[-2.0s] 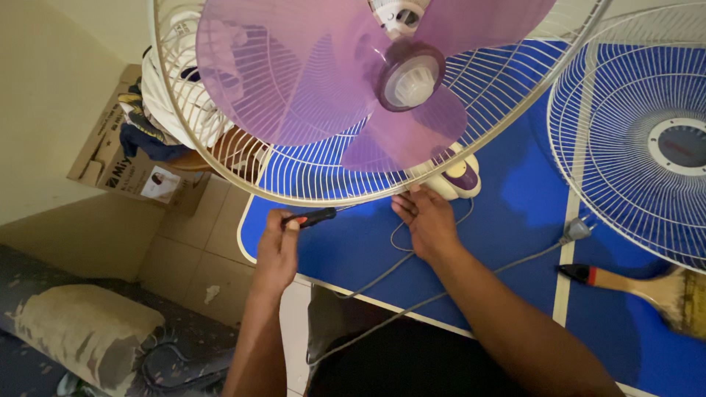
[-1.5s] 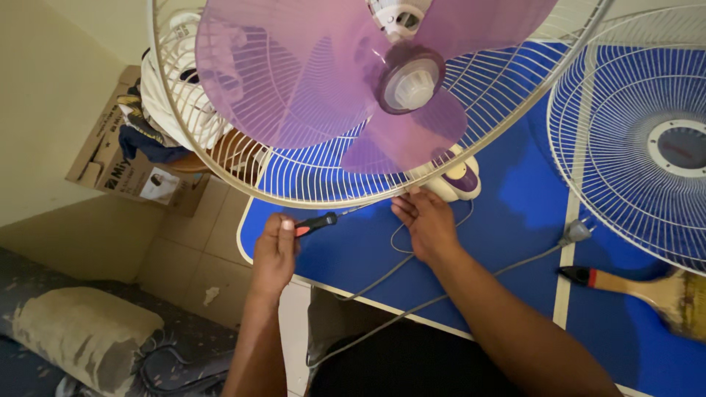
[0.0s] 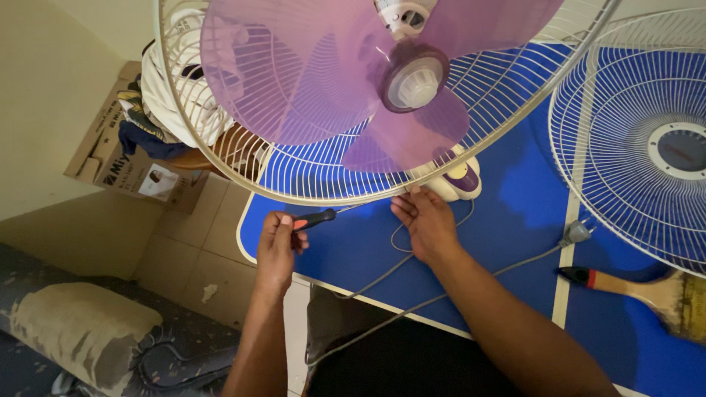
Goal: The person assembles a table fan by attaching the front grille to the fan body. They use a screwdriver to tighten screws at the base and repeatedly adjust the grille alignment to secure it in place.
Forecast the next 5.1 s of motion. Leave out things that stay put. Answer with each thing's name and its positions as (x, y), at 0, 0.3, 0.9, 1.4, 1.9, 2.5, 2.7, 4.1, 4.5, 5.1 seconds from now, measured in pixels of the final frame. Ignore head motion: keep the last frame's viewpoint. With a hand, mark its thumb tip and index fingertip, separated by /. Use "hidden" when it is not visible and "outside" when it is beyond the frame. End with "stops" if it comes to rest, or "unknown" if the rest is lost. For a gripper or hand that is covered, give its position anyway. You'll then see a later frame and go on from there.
black and red screwdriver: (328, 215) (325, 215) (344, 216) (358, 228) (360, 224) (348, 239) stops
white wire front fan grille: (680, 150) (680, 150) (680, 150) (680, 150) (680, 150) outside outside outside outside outside
left hand: (286, 217)/(295, 225) (284, 218)/(291, 222) (312, 220)/(315, 219) (336, 245)/(337, 229) (343, 241)/(336, 220) (446, 252)/(447, 228) (504, 239)/(507, 215) (574, 155)/(588, 103) (601, 57)/outside outside
right hand: (415, 186)/(404, 187) (416, 187)/(405, 187) (416, 186)/(407, 186) (417, 186)/(411, 185) (460, 194)/(465, 187) (610, 194)/(613, 198) (632, 184)/(632, 191) outside outside outside

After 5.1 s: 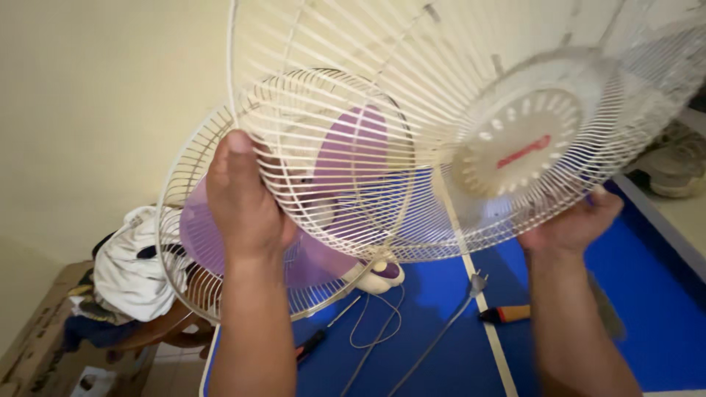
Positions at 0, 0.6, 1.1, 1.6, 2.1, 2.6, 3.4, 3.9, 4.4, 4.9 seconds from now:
white wire front fan grille: (518, 143) (456, 131) (479, 167) (408, 217) (401, 230) (363, 238) (368, 251) (355, 247) (360, 234) (346, 231)
left hand: (232, 131)/(269, 115) (146, 202)/(189, 164) (141, 206)/(160, 186) (117, 261)/(160, 234) (150, 291)/(176, 268) (148, 271)/(168, 251) (197, 303)/(201, 294) (174, 314)/(171, 285) (193, 293)/(159, 277) (174, 309)/(158, 276)
right hand: (600, 190)/(567, 144) (498, 182)/(455, 150) (554, 146)/(509, 114) (524, 150)/(491, 112) (489, 187)/(452, 162) (467, 163)/(439, 139) (449, 180)/(427, 156) (433, 173)/(413, 152) (441, 160)/(425, 135) (432, 147)/(419, 133)

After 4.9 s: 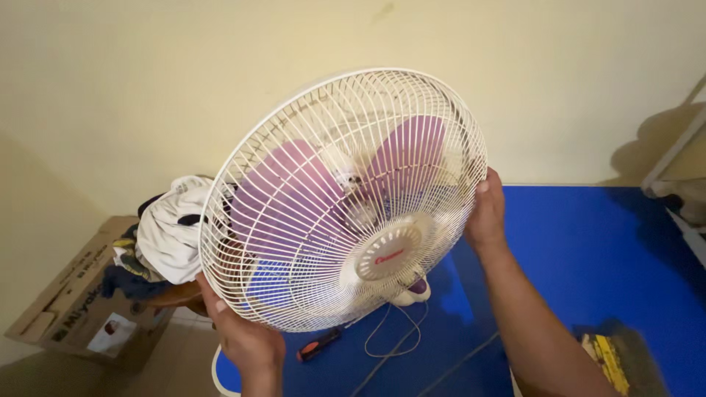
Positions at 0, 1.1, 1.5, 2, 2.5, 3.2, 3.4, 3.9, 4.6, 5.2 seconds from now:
left hand: (220, 300)/(208, 266) (213, 310)/(222, 277) (216, 310)/(225, 280) (216, 308)/(219, 280) (227, 302)/(236, 280) (214, 310)/(209, 275) (220, 301)/(205, 272) (220, 299)/(220, 272) (204, 267)/(215, 250) (215, 229)/(222, 227)
right hand: (486, 182)/(472, 165) (476, 177)/(468, 158) (475, 180)/(472, 161) (474, 180)/(477, 159) (483, 169)/(465, 147) (481, 166)/(463, 151) (487, 165)/(464, 149) (485, 165)/(465, 150) (486, 167)/(464, 155) (483, 171)/(460, 157)

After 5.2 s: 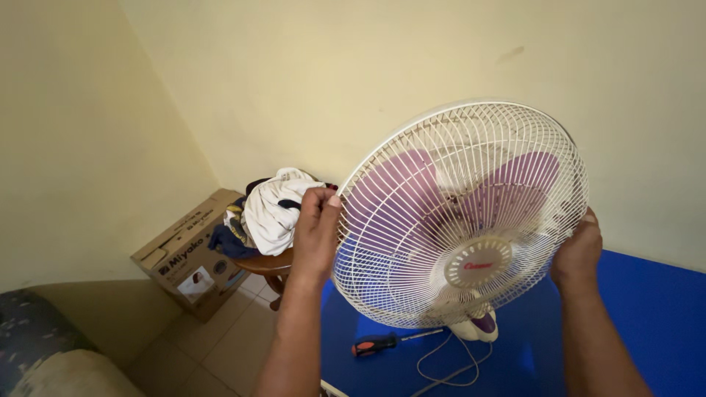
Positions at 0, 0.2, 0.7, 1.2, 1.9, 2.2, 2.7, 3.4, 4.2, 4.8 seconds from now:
left hand: (336, 198)/(339, 199) (337, 198)/(339, 201) (339, 200)/(341, 205) (327, 208)/(328, 203) (346, 246)/(326, 201) (358, 252)/(332, 206) (355, 252)/(326, 213) (362, 274)/(329, 230) (332, 283)/(337, 258) (352, 302)/(341, 284)
right hand: (586, 218)/(564, 200) (588, 217)/(564, 201) (589, 217)/(571, 205) (596, 217)/(569, 206) (595, 213)/(569, 200) (595, 212)/(564, 199) (597, 213)/(563, 198) (587, 244)/(563, 220) (553, 278)/(525, 246) (549, 287)/(522, 259)

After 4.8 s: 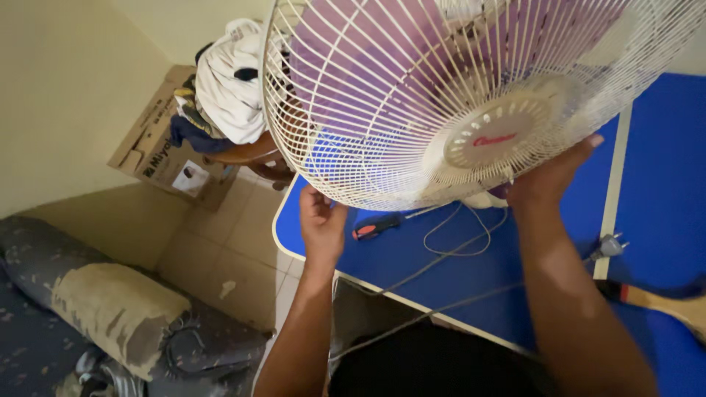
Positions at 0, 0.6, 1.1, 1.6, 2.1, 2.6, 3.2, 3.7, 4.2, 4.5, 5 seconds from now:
white wire front fan grille: (494, 135) (494, 135) (484, 134) (491, 131) (504, 125) (501, 124) (495, 133) (507, 126) (498, 122) stops
left hand: (347, 199)/(330, 182) (361, 204)/(337, 171) (381, 207)/(362, 164) (383, 206)/(362, 161) (384, 201)/(364, 156) (379, 199)/(366, 155) (381, 204)/(369, 159) (388, 200)/(375, 165) (382, 195)/(368, 166) stops
right hand: (601, 141)/(565, 105) (580, 150)/(556, 122) (491, 189)/(516, 136) (462, 202)/(475, 157) (463, 196)/(483, 161) (584, 148)/(554, 119) (599, 150)/(559, 109) (589, 155)/(549, 117) (501, 185)/(518, 161) (482, 191)/(460, 175) (486, 184)/(468, 164)

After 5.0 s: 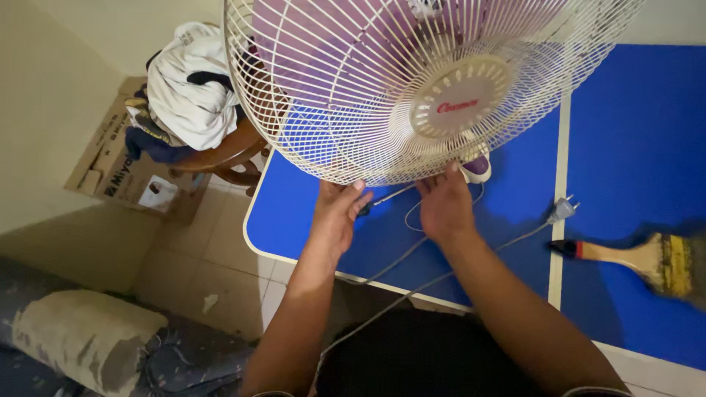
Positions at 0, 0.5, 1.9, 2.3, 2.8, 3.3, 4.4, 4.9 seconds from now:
black and red screwdriver: (367, 207) (365, 209) (341, 199) (340, 200) (339, 198) (342, 198) stops
white wire front fan grille: (458, 99) (459, 104) (504, 103) (490, 107) (472, 97) (459, 100) (457, 100) (490, 97)
left hand: (360, 183)/(343, 158) (359, 228)/(355, 200) (333, 210)/(333, 197) (330, 211)/(331, 199) (330, 209)/(327, 196) (333, 209)/(331, 199) (331, 209)/(333, 201) (334, 206)/(338, 199)
right hand: (455, 163)/(437, 147) (459, 161)/(444, 144) (472, 164)/(455, 144) (468, 167)/(449, 149) (462, 165)/(450, 145) (457, 161)/(451, 145) (458, 161)/(455, 146) (469, 162)/(449, 145)

